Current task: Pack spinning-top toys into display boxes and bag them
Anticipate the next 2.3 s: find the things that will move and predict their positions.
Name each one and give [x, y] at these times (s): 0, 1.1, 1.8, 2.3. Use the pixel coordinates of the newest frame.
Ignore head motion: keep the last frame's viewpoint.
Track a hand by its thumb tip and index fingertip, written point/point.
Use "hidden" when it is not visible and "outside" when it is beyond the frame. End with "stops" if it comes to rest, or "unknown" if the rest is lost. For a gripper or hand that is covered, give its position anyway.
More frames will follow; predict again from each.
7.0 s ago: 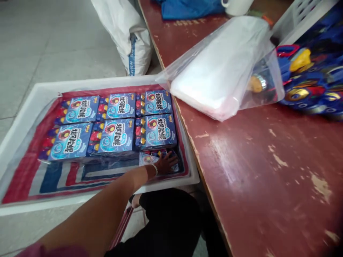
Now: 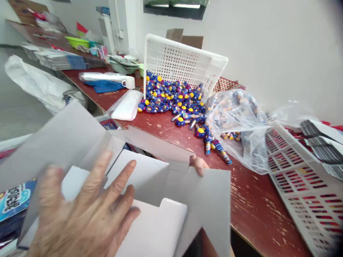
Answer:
blue and white folding cardboard display box: [137, 196] [132, 198] [123, 208] [133, 191]
left hand: [131, 204]/[135, 192] [114, 170]/[113, 131] [118, 164]/[127, 150] [78, 234]/[98, 229]

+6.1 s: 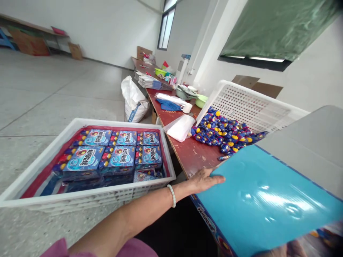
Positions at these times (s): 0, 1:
blue and white folding cardboard display box: [265, 200] [241, 210]
right hand: [279, 231]/[280, 222] [275, 187]/[267, 192]

